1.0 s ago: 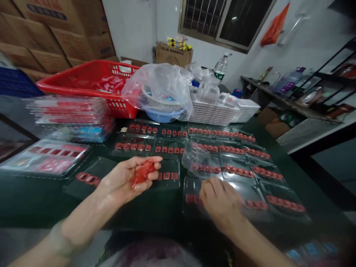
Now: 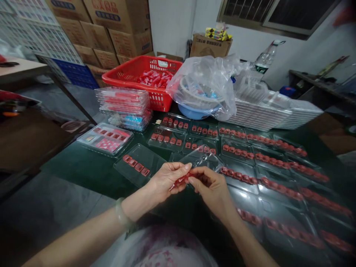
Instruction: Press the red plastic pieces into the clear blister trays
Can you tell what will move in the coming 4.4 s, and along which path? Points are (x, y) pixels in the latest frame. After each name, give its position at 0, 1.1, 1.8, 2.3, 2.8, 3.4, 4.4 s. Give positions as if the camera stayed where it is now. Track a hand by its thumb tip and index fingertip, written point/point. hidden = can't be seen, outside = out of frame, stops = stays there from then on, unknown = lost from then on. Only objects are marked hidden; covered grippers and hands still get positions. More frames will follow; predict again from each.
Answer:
bunch of red plastic pieces: (181, 180) (186, 187) (182, 199) (173, 197) (164, 196) (170, 188) (177, 184)
left hand: (189, 165)/(189, 176) (192, 185)/(196, 183) (191, 196)/(188, 201) (179, 190)/(182, 193) (175, 183)/(179, 185) (172, 171)/(178, 177) (187, 182)/(188, 187)
right hand: (192, 178)/(190, 175) (195, 188)/(192, 191) (193, 203)/(189, 193) (197, 178)/(192, 173) (189, 172)/(184, 172) (184, 184)/(174, 176) (187, 192)/(193, 186)

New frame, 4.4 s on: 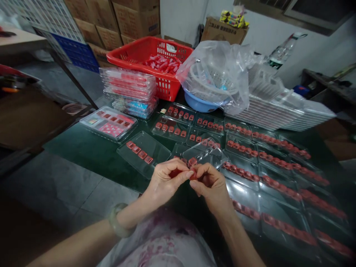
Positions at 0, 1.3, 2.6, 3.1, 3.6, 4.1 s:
bunch of red plastic pieces: (182, 174) (171, 165) (191, 167) (187, 179) (195, 173) (184, 160)
left hand: (193, 172)/(193, 177) (183, 155)/(186, 155) (194, 158)/(198, 159) (195, 179)/(198, 180) (202, 172)/(201, 173) (188, 154)/(192, 152)
right hand: (191, 182)/(197, 177) (206, 157)/(202, 154) (200, 168)/(197, 160) (201, 179)/(196, 174) (204, 182)/(201, 172) (215, 155)/(211, 149)

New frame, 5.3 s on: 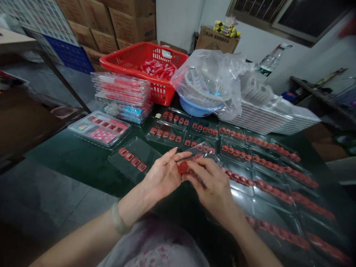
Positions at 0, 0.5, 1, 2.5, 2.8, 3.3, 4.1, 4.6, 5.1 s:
bunch of red plastic pieces: (183, 168) (196, 179) (199, 177) (196, 181) hidden hidden hidden hidden hidden
left hand: (178, 149)/(192, 154) (197, 173)/(197, 179) (196, 172)/(198, 173) (200, 171)/(195, 179) (199, 163)/(197, 162) (184, 158)/(184, 158) (187, 164)/(188, 163) (194, 185)/(199, 189) (196, 182)/(200, 178)
right hand: (196, 172)/(189, 162) (202, 181)/(199, 179) (209, 180)/(207, 175) (205, 188)/(200, 180) (212, 170)/(209, 166) (207, 152)/(207, 153) (210, 151)/(207, 148) (207, 153)/(204, 152) (205, 155)/(204, 151)

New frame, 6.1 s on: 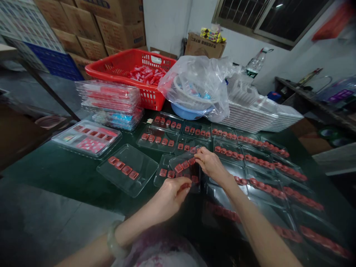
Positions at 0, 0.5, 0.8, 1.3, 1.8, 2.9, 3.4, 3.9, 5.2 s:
clear blister tray: (187, 165) (187, 165) (187, 165) (187, 165) (187, 165) (187, 165) (190, 165) (189, 168) (126, 172)
bunch of red plastic pieces: (184, 187) (191, 179) (191, 181) (192, 183) (191, 186) hidden hidden hidden hidden
left hand: (191, 187)/(195, 186) (188, 172)/(196, 180) (193, 180)/(194, 168) (190, 179)/(194, 184) (190, 180)/(192, 182) (188, 195)/(194, 195) (184, 187)/(187, 192) (176, 192)/(181, 194) (98, 170)/(112, 161)
right hand: (197, 158)/(194, 159) (192, 184)/(187, 175) (193, 187)/(186, 182) (195, 190)/(194, 179) (194, 191)/(192, 185) (203, 157)/(200, 159) (213, 155)/(210, 146) (208, 162)/(207, 159) (137, 190)/(139, 199)

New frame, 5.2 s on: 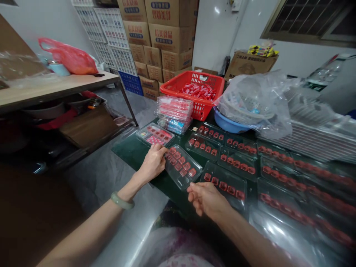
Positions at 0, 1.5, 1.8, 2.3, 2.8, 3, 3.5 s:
left hand: (162, 157)/(170, 154) (159, 157)/(158, 154) (159, 156)/(159, 153) (160, 158)/(159, 154) (159, 157)/(160, 154) (163, 152)/(166, 150) (139, 136)/(138, 132)
right hand: (190, 182)/(189, 190) (195, 179)/(200, 179) (200, 173)/(198, 178) (197, 172)/(199, 174) (196, 178)/(196, 178) (198, 177)/(197, 177) (189, 153)/(186, 155)

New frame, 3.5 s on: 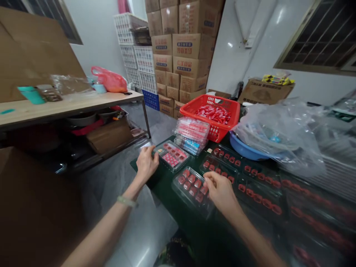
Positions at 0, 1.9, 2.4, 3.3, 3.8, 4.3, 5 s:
clear blister tray: (194, 187) (194, 188) (194, 188) (194, 188) (199, 185) (211, 184) (189, 203)
blister pack with blue card and red pen: hidden (191, 126) (192, 120) (198, 122) (159, 169) (156, 184) (181, 208)
right hand: (208, 178)/(204, 179) (202, 128)/(200, 132) (203, 125)/(205, 123) (220, 146)/(221, 139) (210, 211)/(207, 218) (226, 209)/(224, 209) (206, 195)/(212, 195)

